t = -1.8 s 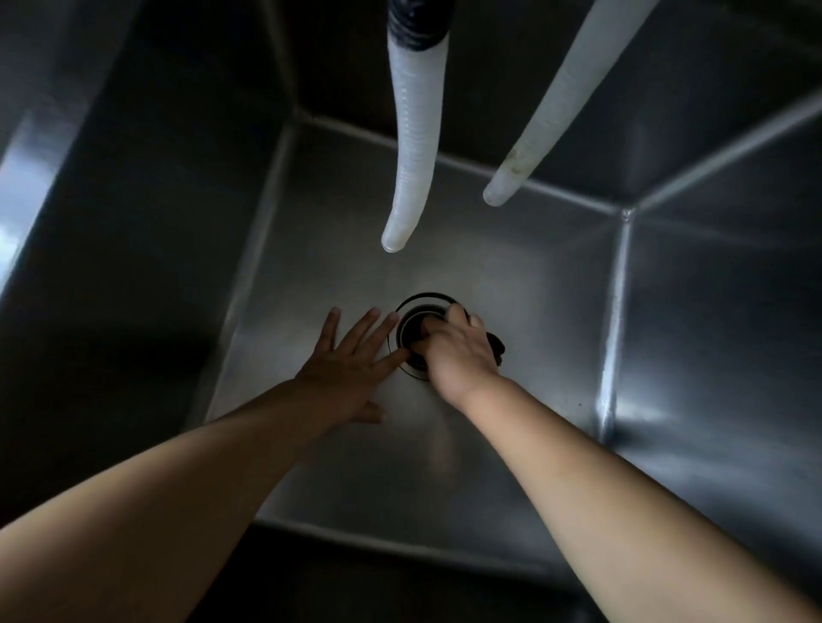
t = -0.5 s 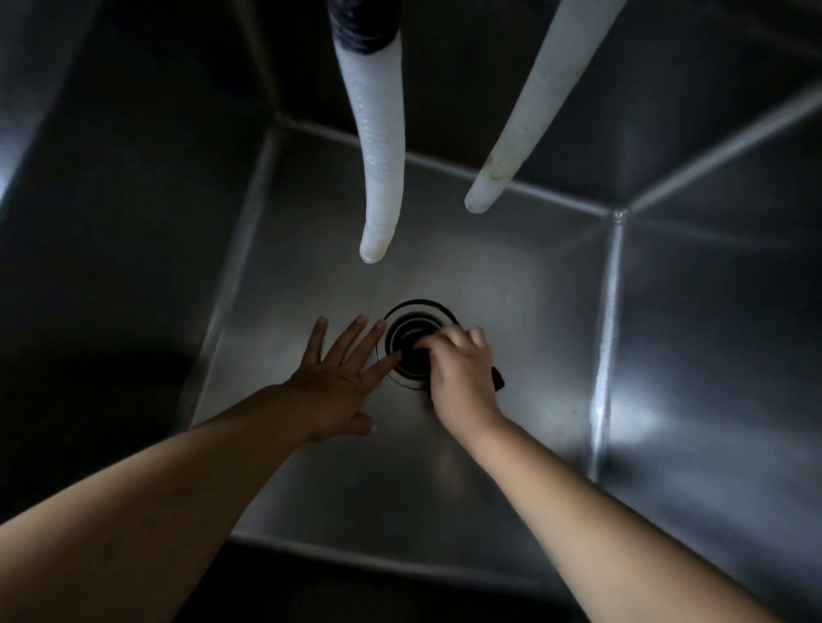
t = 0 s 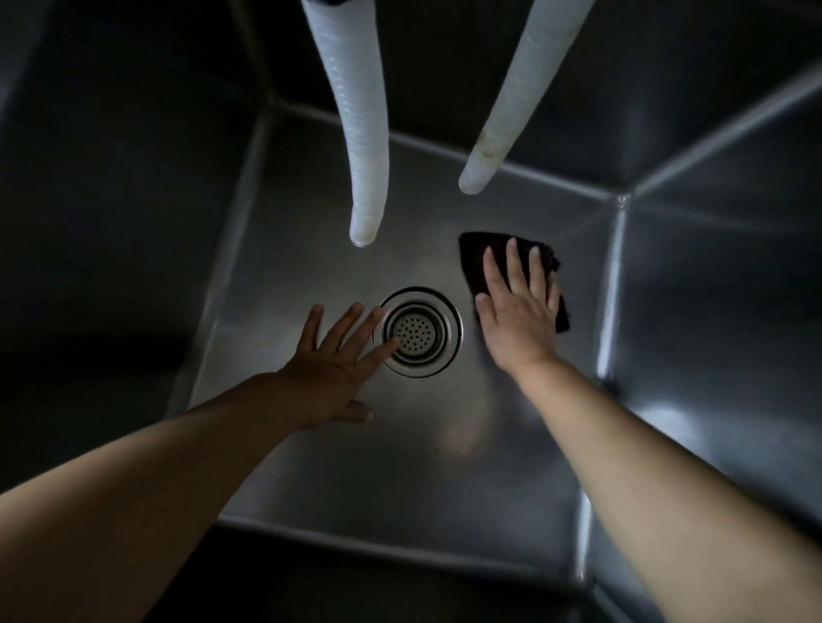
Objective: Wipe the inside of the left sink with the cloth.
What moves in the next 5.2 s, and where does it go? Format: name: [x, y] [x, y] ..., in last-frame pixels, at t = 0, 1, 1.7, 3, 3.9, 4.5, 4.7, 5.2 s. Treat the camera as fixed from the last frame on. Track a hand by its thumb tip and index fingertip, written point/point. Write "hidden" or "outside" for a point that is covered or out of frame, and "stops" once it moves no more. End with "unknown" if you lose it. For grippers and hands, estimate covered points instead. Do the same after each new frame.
dark brown cloth: [511, 276] [477, 224] [354, 454] [324, 152] [550, 385] [457, 511] [370, 488] [264, 322]
left hand: [372, 414]/[397, 332] [262, 449]/[282, 347] [257, 455]/[279, 348] [243, 422]/[274, 336] [252, 452]/[276, 346] outside outside outside
right hand: [480, 296]/[488, 254] [456, 256]/[464, 213] [366, 515]/[336, 469] [316, 193]/[328, 141] [516, 418]/[545, 369] [495, 587]/[435, 537] [382, 554]/[326, 518] [220, 362]/[214, 308]

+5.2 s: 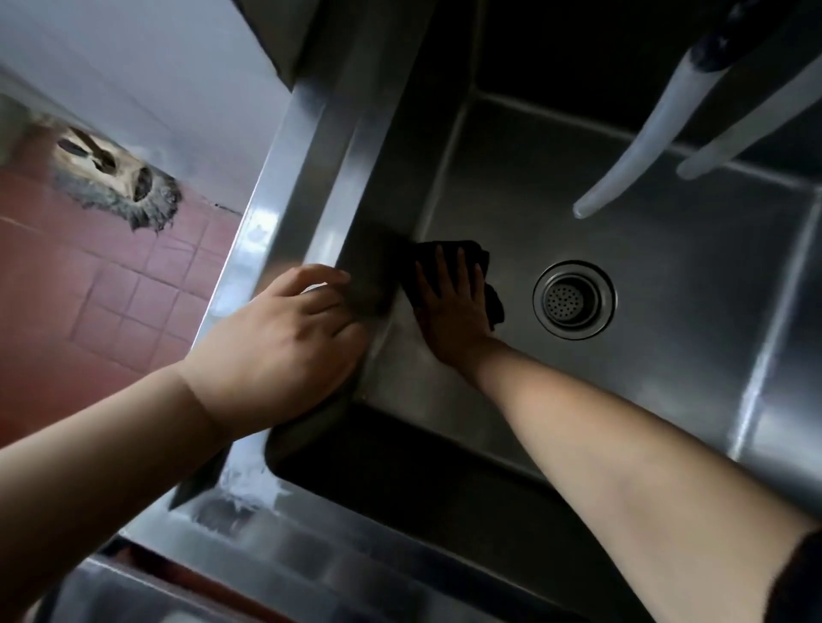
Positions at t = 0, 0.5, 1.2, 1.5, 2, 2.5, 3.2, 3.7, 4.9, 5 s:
dark brown cloth: [452, 276] [431, 391] [484, 368] [484, 303] [613, 408] [652, 220] [712, 384] [625, 445] hidden hidden
left hand: [356, 322]/[337, 341] [356, 318]/[334, 335] [361, 325]/[335, 339] [366, 336]/[337, 341] [514, 395]/[485, 390] [505, 403]/[475, 398] [495, 394]/[475, 379] [491, 397]/[469, 400] unknown
right hand: [417, 303]/[417, 262] [438, 435]/[410, 409] [494, 420]/[465, 383] [475, 341]/[460, 301] [619, 468]/[587, 415] [617, 245]/[631, 198] [655, 409]/[692, 360] [608, 472]/[618, 435] unknown

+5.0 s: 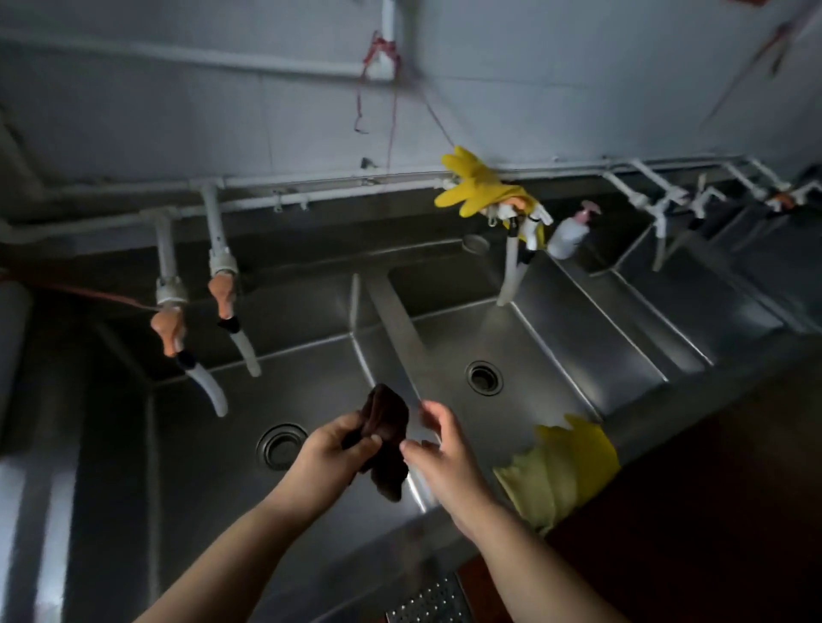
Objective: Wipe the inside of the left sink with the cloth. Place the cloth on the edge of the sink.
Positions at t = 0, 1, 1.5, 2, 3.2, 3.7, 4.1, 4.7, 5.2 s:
dark brown cloth: [387, 439] outside outside outside outside outside outside outside outside
left hand: [374, 441]/[384, 444] [794, 443]/[788, 430] outside outside [798, 284]/[803, 277] outside outside outside outside
right hand: [401, 442]/[413, 404] outside outside outside outside/[820, 277] outside outside outside outside

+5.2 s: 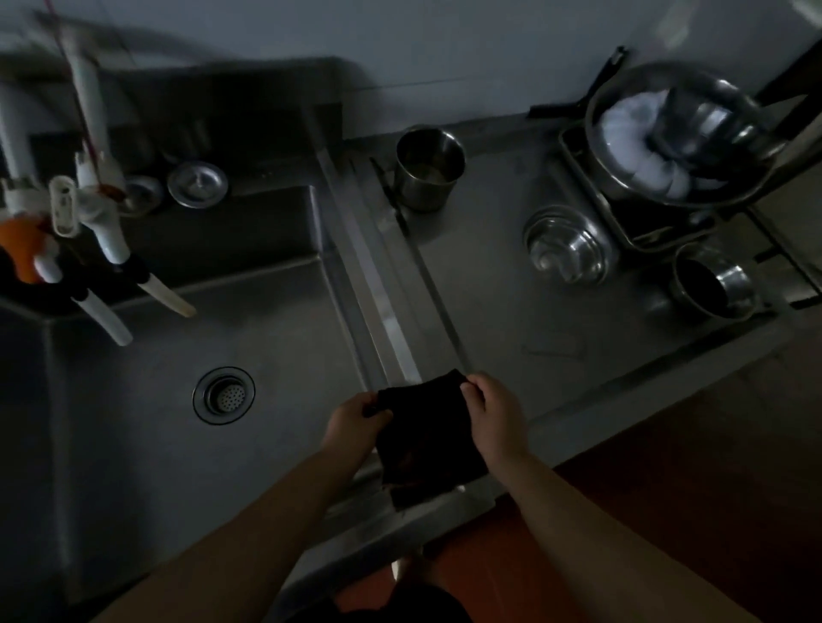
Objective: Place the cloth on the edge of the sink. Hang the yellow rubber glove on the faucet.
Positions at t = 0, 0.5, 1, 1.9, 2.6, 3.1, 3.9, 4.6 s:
left hand: [387, 414]/[389, 405] [338, 427]/[333, 418] outside/[89, 610] unknown
right hand: [465, 384]/[463, 380] [444, 345]/[437, 336] [208, 513]/[211, 491] outside unknown

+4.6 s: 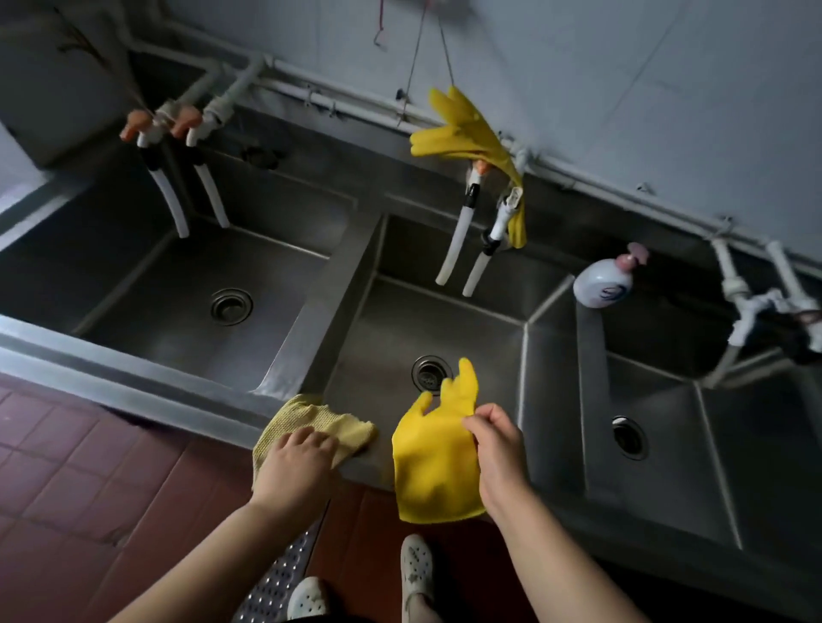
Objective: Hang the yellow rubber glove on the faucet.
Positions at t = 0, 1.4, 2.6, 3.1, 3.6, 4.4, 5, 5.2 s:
yellow rubber glove: [438, 456] [399, 263] [450, 353] [726, 495] outside outside outside outside
yellow rubber glove: [473, 141] [465, 149] [458, 327] [732, 484] outside outside outside outside
left hand: [345, 457]/[348, 427] [386, 226]/[392, 228] [443, 286]/[436, 293] [715, 450]/[768, 434] outside outside outside outside
right hand: [460, 418]/[470, 429] [485, 128]/[488, 126] [489, 280]/[495, 280] [779, 451]/outside outside outside outside outside

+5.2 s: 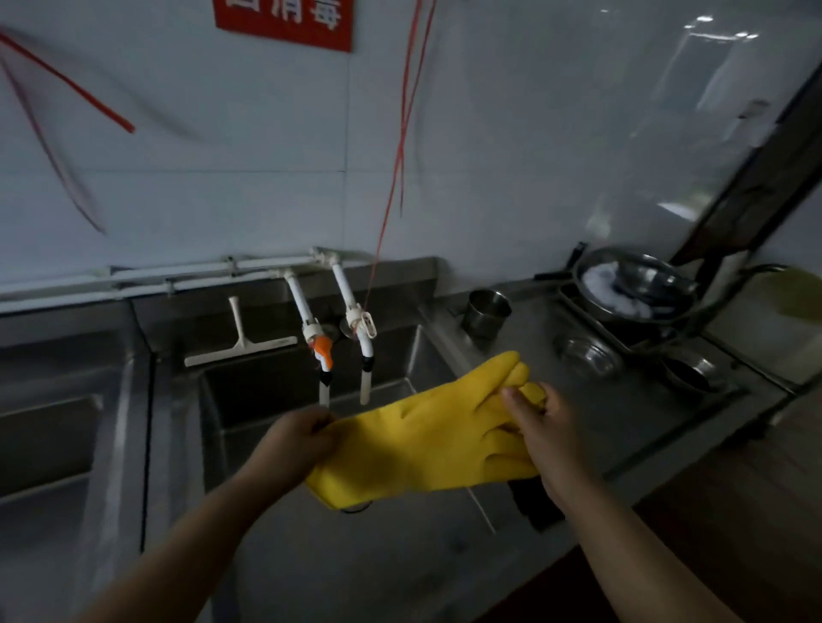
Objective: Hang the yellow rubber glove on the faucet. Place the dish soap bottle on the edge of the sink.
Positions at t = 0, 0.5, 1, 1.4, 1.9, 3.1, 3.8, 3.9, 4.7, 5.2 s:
yellow rubber glove: [424, 443] [378, 270] [393, 278] [398, 287] [372, 283] [374, 324] hidden hidden hidden hidden
yellow rubber glove: [421, 437] [376, 266] [391, 274] [395, 284] [372, 280] [372, 320] hidden hidden hidden hidden
left hand: [332, 437]/[347, 432] [299, 223]/[309, 223] [355, 229]/[367, 233] [375, 240]/[382, 240] [355, 264]/[360, 240] outside unknown
right hand: [504, 384]/[504, 383] [438, 264]/[439, 264] [431, 291]/[432, 283] [423, 302]/[423, 302] [406, 325]/[409, 317] [204, 588]/[215, 569] unknown

